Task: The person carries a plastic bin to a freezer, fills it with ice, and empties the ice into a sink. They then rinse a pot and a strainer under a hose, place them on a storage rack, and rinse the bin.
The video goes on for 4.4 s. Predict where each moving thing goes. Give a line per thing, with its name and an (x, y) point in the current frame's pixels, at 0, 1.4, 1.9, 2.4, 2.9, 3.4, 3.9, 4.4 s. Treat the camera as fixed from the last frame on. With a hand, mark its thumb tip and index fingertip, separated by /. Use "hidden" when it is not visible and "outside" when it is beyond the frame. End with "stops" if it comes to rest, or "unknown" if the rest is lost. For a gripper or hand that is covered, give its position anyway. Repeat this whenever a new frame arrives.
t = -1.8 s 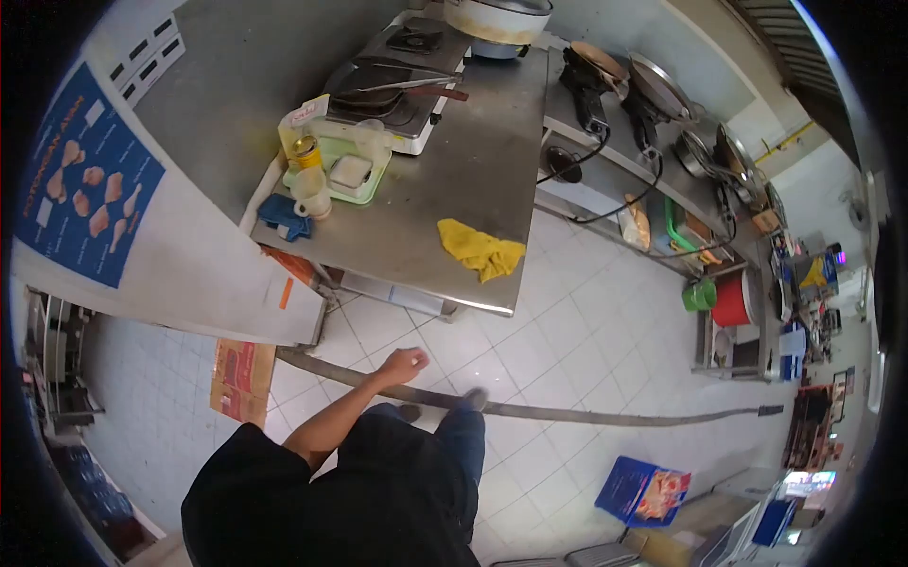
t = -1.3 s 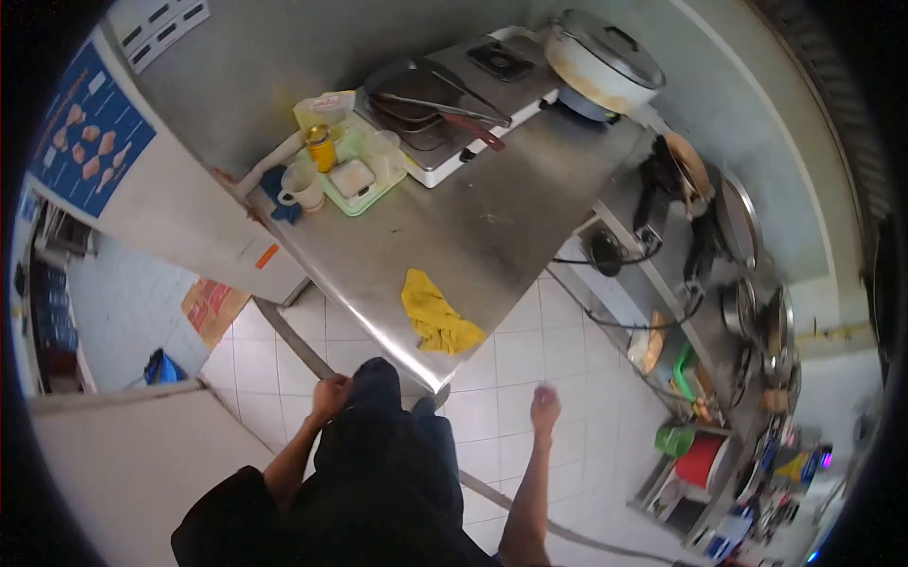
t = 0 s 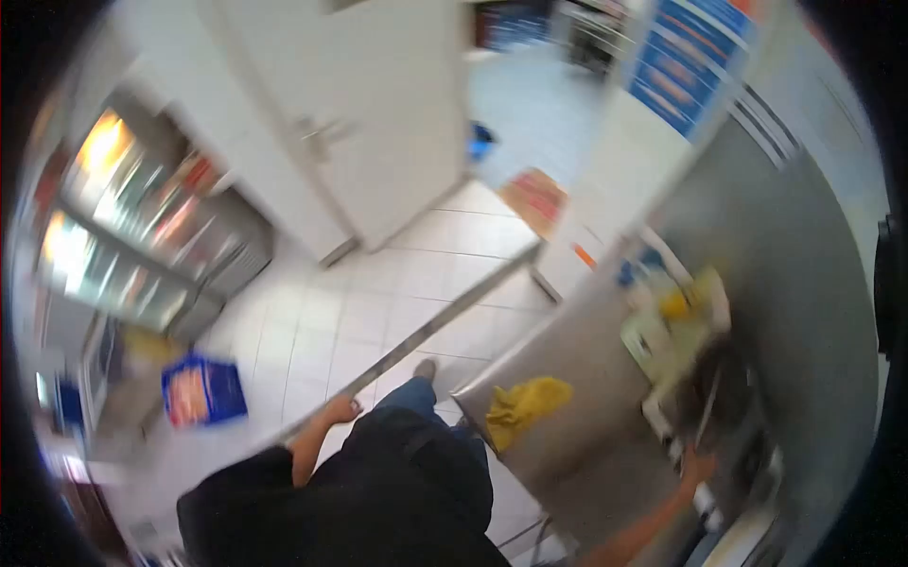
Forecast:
left hand: (363, 406)/(356, 405) (228, 442)/(241, 458) (229, 465)/(238, 464) (208, 476)/(212, 474) (221, 504)/(229, 508) (175, 493)/(180, 494) unknown
right hand: (689, 433)/(705, 442) (330, 405)/(343, 407) (210, 429)/(212, 435) (176, 414)/(182, 417) (198, 401)/(203, 396) (140, 378)/(145, 379) (112, 354)/(116, 355) (95, 352)/(96, 350)

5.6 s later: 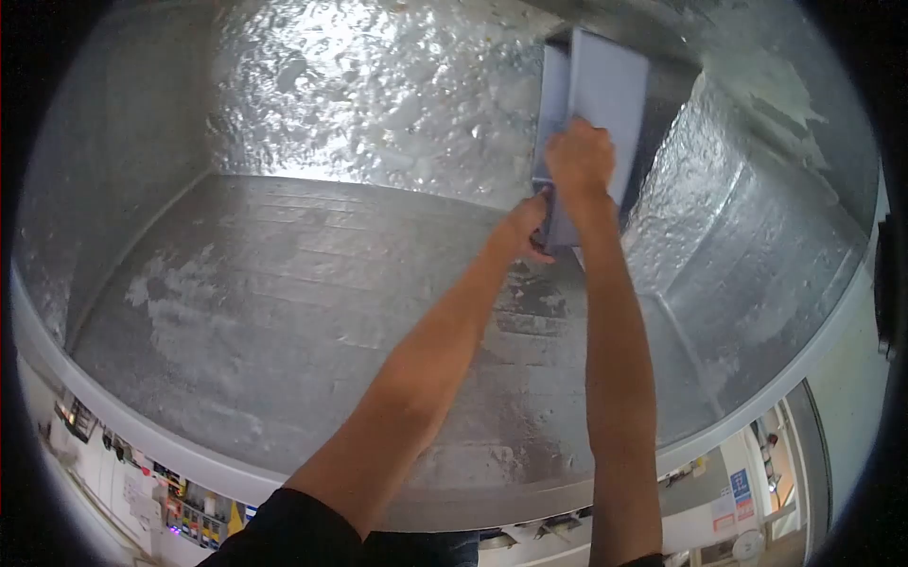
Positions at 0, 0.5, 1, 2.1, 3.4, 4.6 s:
gray plastic bin: (590, 135) (538, 151) (243, 96) (239, 98) hidden outside
left hand: (556, 201)/(553, 215) (481, 223)/(483, 224) (255, 178)/(260, 183) (224, 169)/(231, 167) unknown
right hand: (571, 126)/(582, 131) (548, 63)/(568, 65) (233, 17)/(244, 15) (293, 62)/(304, 40) outside outside/(628, 550)

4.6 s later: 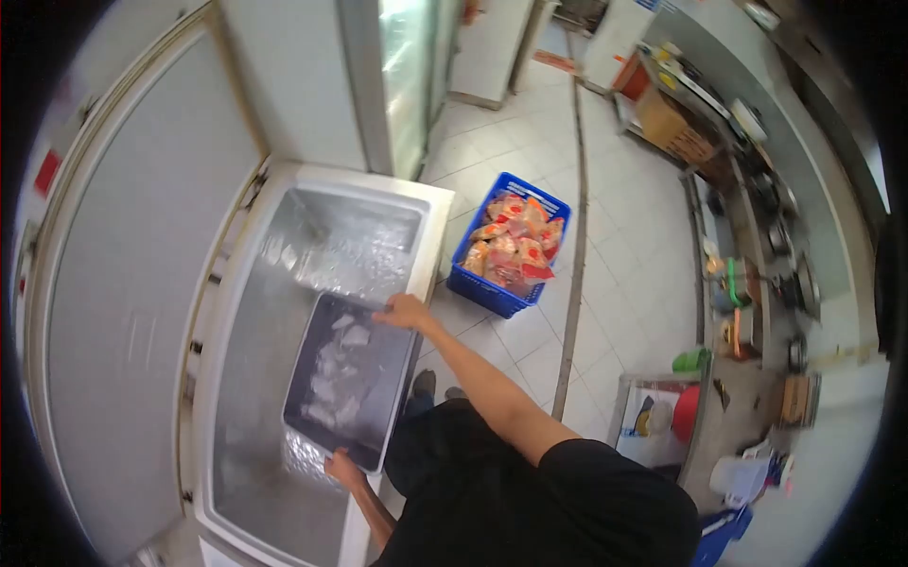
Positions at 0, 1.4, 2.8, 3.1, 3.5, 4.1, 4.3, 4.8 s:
gray plastic bin: (350, 380) (337, 291) (570, 185) (583, 147) (586, 90) (592, 26) (590, 17) (582, 1)
left hand: (343, 448)/(339, 445) (275, 351)/(275, 349) (521, 234)/(521, 237) (551, 194)/(547, 198) (575, 118)/(574, 121) (585, 34)/(585, 35) (579, 21)/(578, 23) outside
right hand: (375, 316)/(391, 306) (415, 253)/(429, 253) (610, 166)/(615, 169) (616, 127)/(620, 129) (606, 77)/(608, 80) (606, 25)/(607, 26) (608, 17)/(609, 19) (601, 8)/(603, 8)

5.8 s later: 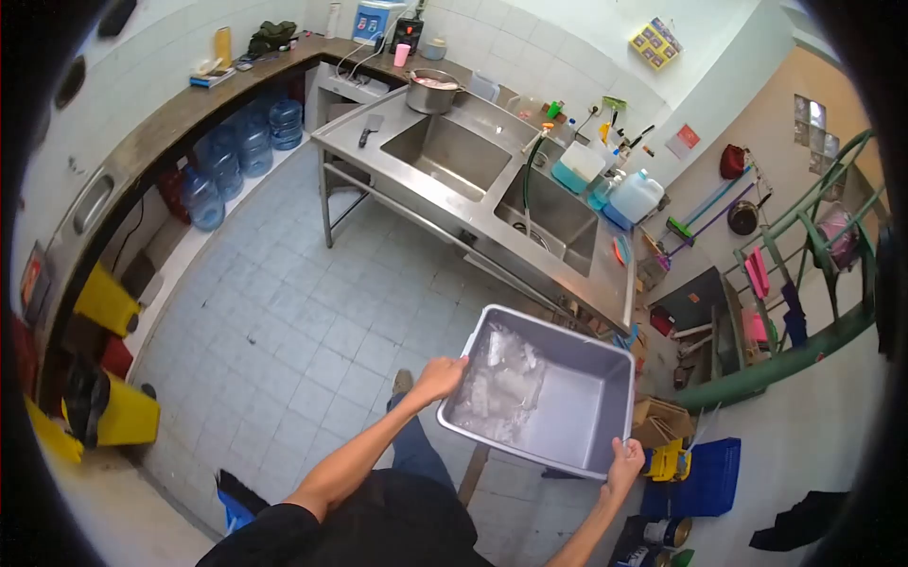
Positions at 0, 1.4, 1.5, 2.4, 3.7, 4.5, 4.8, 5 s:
gray plastic bin: (539, 391) (488, 152) (487, 152) (613, 269) (623, 272) stops
metal mesh strainer: hidden hidden hidden (526, 240) (526, 226) (540, 215) (530, 202) (532, 195)
scorched black pot: (528, 234) (528, 234) (528, 234) (528, 234) (528, 234) (537, 231) (549, 223) (557, 205)
left hand: (467, 350)/(456, 365) (471, 169)/(482, 180) (465, 171)/(475, 182) (523, 240)/(513, 250) (527, 230)/(515, 227) (529, 200)/(526, 212) (519, 199)/(522, 203) (522, 200)/(525, 202)
right hand: (615, 434)/(620, 436) (469, 69)/(477, 70) (472, 69)/(479, 69) (651, 279)/(659, 280) (537, 229)/(537, 231) (545, 239)/(539, 244) (547, 223)/(549, 236) (546, 211)/(551, 218)

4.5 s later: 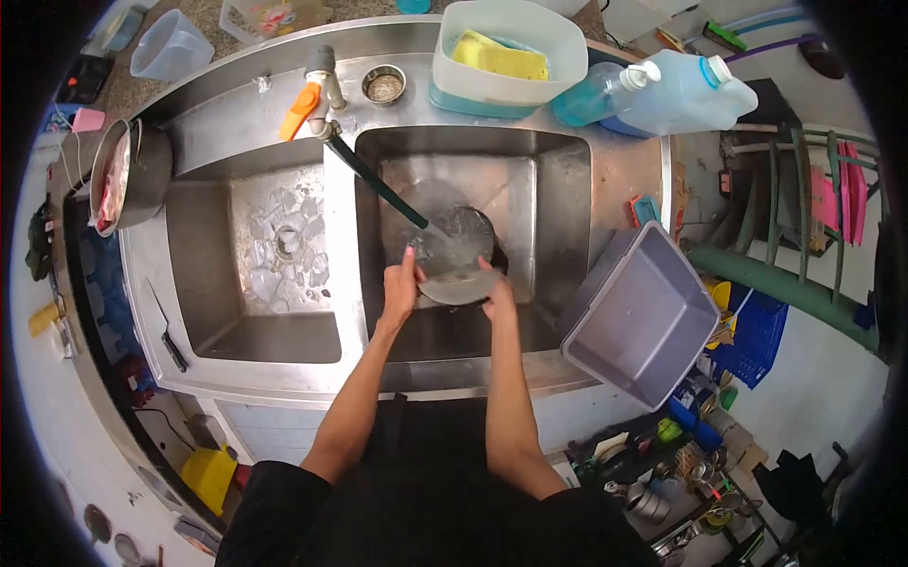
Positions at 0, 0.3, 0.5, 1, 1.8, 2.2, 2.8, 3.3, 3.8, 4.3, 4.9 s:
metal mesh strainer: (453, 264) (422, 216) (416, 189) (445, 215) (476, 228) (493, 231) (462, 254) (441, 254) (468, 258) (444, 257) (439, 254)
scorched black pot: (465, 252) (480, 252) (479, 240) (497, 243) (475, 281) (448, 285) (465, 265) (472, 251) (491, 239) (508, 272) (509, 283)
dark green faucet hose: (375, 180) (375, 180) (375, 180) (375, 180) (377, 183) (387, 183) (360, 195) stops
left hand: (413, 246)/(422, 275) (397, 235)/(407, 232) (403, 222)/(411, 228) (421, 244)/(424, 257) (448, 237)/(449, 257) (459, 226)/(465, 242) (444, 260)/(443, 262) (431, 273)/(424, 262) (449, 264)/(444, 248) (430, 258)/(429, 252) (434, 273)/(433, 266)
right hand: (487, 253)/(479, 265) (475, 242)/(491, 250) (461, 255)/(478, 259) (470, 247)/(475, 238) (517, 249)/(504, 251) (509, 265)/(510, 285) (504, 256)/(507, 283) (470, 299)/(485, 312) (490, 300)/(506, 318) (516, 303)/(533, 325) (514, 309)/(532, 331)

